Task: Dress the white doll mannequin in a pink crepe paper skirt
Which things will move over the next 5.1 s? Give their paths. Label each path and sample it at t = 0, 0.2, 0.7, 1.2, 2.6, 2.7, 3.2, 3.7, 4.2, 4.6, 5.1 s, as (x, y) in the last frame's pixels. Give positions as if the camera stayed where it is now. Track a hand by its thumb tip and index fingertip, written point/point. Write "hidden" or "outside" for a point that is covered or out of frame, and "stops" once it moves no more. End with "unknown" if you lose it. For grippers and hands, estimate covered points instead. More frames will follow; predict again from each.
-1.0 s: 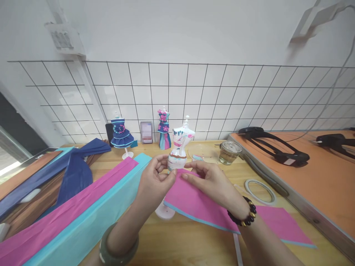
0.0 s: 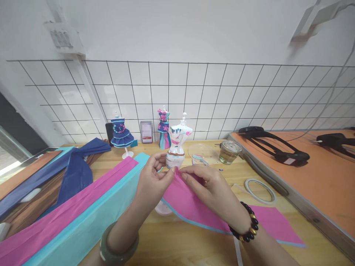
right hand: (186, 176)/(177, 177) (186, 173)/(181, 175) (184, 177)/(178, 175) (187, 174)/(180, 174) (187, 172)/(185, 176) (187, 173)/(185, 176) (185, 173)/(188, 178) (184, 174)/(184, 176) (184, 175)/(178, 178) stops

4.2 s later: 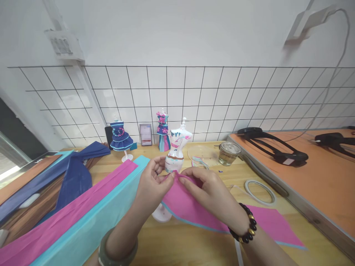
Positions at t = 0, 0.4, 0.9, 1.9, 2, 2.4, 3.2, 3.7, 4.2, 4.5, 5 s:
white doll mannequin on stand: (175, 160) (176, 160) (176, 161) (177, 162) (177, 162) (166, 159) (161, 157) (170, 160) (170, 160) (170, 161) (172, 162)
pink crepe paper with blue hem: (214, 216) (215, 216) (214, 217) (215, 215) (216, 215) (233, 207) (214, 202) (208, 211) (206, 213) stops
left hand: (177, 172)/(170, 160) (178, 173)/(171, 159) (178, 175)/(171, 160) (181, 176)/(172, 161) (180, 176)/(172, 162) (171, 167)/(163, 160) (165, 165)/(159, 158) (171, 174)/(167, 161) (172, 173)/(166, 160) (172, 172)/(167, 159) (175, 176)/(170, 161)
right hand: (183, 178)/(177, 181) (185, 177)/(180, 180) (185, 178)/(179, 180) (184, 176)/(185, 180) (183, 176)/(185, 179) (171, 194)/(175, 184) (161, 210)/(165, 214) (180, 175)/(182, 187) (178, 181)/(174, 183) (180, 181)/(173, 185) (179, 179)/(177, 184)

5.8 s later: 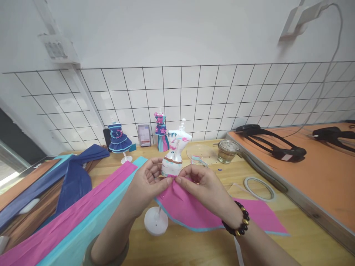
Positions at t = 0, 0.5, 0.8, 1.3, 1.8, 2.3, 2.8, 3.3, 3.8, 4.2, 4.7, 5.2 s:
white doll mannequin on stand: (172, 163) (169, 162) (167, 161) (167, 161) (168, 163) (170, 164) (171, 166) (178, 172) (176, 168) (169, 161) stops
pink crepe paper with blue hem: (206, 214) (206, 213) (205, 210) (204, 210) (203, 212) (203, 212) (204, 212) (207, 214) (204, 212) (201, 208) (200, 209) (200, 211)
left hand: (175, 177)/(169, 161) (174, 176)/(168, 160) (171, 173)/(166, 158) (171, 177)/(166, 159) (171, 178)/(167, 158) (173, 181)/(170, 160) (176, 180)/(172, 161) (183, 186)/(177, 167) (179, 182)/(180, 165) (171, 175)/(166, 154) (172, 174)/(169, 155) (172, 177)/(168, 157)
right hand: (178, 178)/(179, 183) (177, 179)/(176, 181) (177, 180)/(177, 178) (177, 182)/(181, 185) (178, 183)/(172, 185) (178, 181)/(177, 183) (177, 182)/(180, 183) (182, 171)/(177, 169) (184, 169)/(176, 164) (177, 178)/(178, 184) (177, 179)/(175, 181) (179, 180)/(175, 184)

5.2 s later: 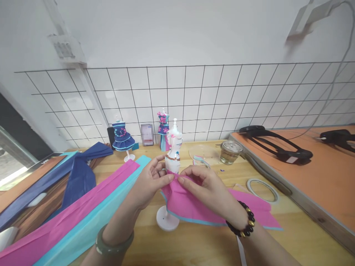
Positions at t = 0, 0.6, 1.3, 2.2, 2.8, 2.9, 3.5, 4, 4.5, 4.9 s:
white doll mannequin on stand: (172, 161) (175, 162) (176, 164) (164, 158) (168, 159) (170, 162) (172, 162) (172, 164) stops
pink crepe paper with blue hem: (202, 208) (203, 208) (203, 210) (205, 189) (189, 196) (190, 195) (188, 199) (188, 199) (190, 203) (191, 204)
left hand: (175, 174)/(171, 155) (176, 178)/(173, 156) (179, 177)/(175, 157) (170, 164)/(164, 159) (170, 170)/(166, 153) (173, 172)/(170, 154) (176, 178)/(178, 157) (174, 179)/(173, 156) (174, 180)/(174, 156) (175, 180)/(176, 157)
right hand: (182, 178)/(177, 182) (180, 179)/(180, 181) (182, 179)/(182, 183) (169, 195)/(168, 201) (182, 175)/(178, 170) (182, 172)/(179, 175) (179, 178)/(177, 182) (179, 180)/(178, 185) (180, 183)/(176, 185) (180, 180)/(179, 183)

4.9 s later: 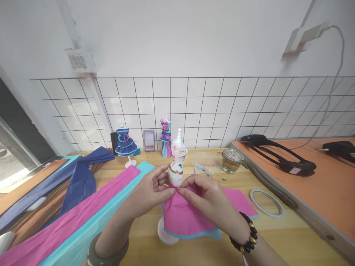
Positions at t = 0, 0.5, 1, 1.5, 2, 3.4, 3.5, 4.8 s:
white doll mannequin on stand: (176, 174) (176, 176) (164, 164) (162, 163) (171, 172) (175, 174) (175, 174) (179, 178)
pink crepe paper with blue hem: (192, 214) (193, 216) (203, 188) (197, 192) (186, 211) (188, 212) stops
left hand: (177, 189)/(178, 166) (179, 189)/(178, 169) (169, 174)/(166, 166) (165, 171)/(164, 163) (172, 183)/(175, 165) (174, 189)/(174, 161) (174, 189)/(175, 162) (178, 191)/(179, 166)
right hand: (181, 189)/(181, 192) (181, 189)/(185, 192) (174, 211)/(165, 204) (168, 218)/(165, 224) (182, 183)/(179, 184) (183, 191)/(181, 197) (183, 192)/(180, 198) (182, 192)/(184, 193)

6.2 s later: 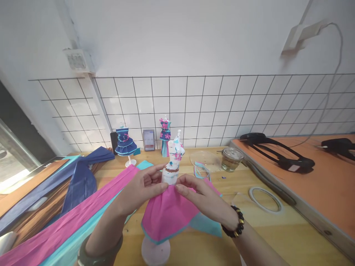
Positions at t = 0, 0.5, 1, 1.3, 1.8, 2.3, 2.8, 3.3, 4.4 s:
white doll mannequin on stand: (171, 172) (176, 173) (176, 174) (176, 174) (176, 172) (176, 173) (177, 174) (177, 173) (163, 163)
pink crepe paper with blue hem: (179, 208) (183, 212) (183, 210) (184, 210) (183, 210) (183, 210) (185, 211) (185, 209) (182, 187)
left hand: (169, 183)/(172, 164) (173, 186)/(177, 164) (176, 189)/(178, 165) (175, 189)/(177, 163) (174, 187)/(176, 161) (175, 187)/(177, 162) (177, 188)/(181, 163) (181, 186)/(186, 170) (166, 171)/(169, 162)
right hand: (178, 185)/(177, 191) (177, 189)/(183, 197) (179, 189)/(180, 195) (180, 189)/(178, 194) (178, 189)/(180, 188) (180, 190)/(175, 196) (181, 187)/(180, 191) (180, 186)/(181, 190) (167, 218)/(164, 213)

